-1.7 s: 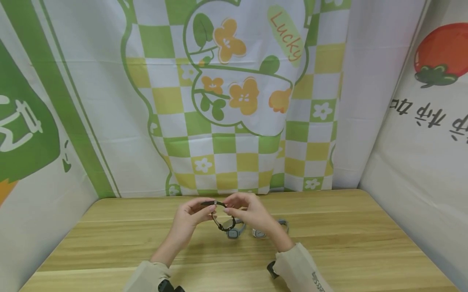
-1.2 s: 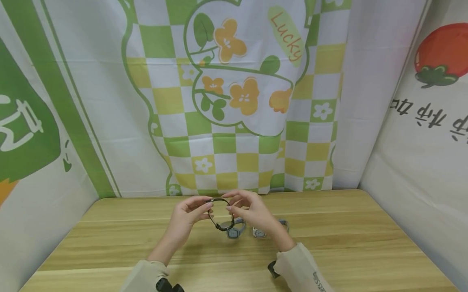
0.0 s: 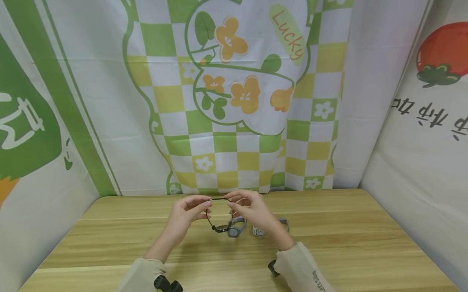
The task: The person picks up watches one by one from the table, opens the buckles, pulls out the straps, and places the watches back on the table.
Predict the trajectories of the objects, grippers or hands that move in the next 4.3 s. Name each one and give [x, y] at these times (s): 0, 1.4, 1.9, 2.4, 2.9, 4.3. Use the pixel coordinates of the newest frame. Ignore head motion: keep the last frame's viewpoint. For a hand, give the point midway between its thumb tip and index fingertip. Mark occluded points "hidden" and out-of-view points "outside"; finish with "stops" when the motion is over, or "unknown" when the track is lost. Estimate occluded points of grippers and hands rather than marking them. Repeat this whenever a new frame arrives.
black digital watch: [221, 224] [216, 231] stops
left hand: [205, 200] [206, 208] stops
right hand: [221, 199] [214, 207] [214, 210] [213, 207] [212, 208] [218, 209]

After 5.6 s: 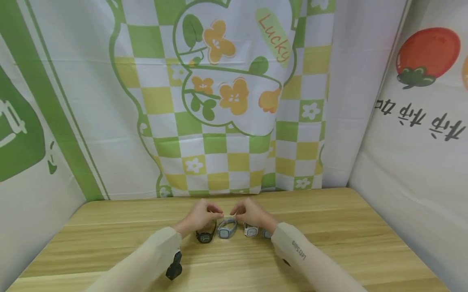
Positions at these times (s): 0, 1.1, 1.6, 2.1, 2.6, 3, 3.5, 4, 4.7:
light blue digital watch: [227, 230] [227, 230] [227, 230] [226, 226] [227, 218] [228, 214] stops
left hand: [217, 213] [220, 220] [220, 219] [219, 215] [221, 207] [221, 204] stops
right hand: [227, 216] [226, 218] [227, 217] [227, 213] [228, 205] [228, 201] stops

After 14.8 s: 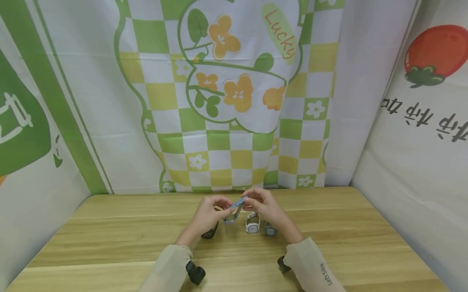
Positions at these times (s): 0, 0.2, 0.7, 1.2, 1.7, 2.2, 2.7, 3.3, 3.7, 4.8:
right hand: [237, 197] [237, 197] [238, 195] [240, 192] [241, 187] stops

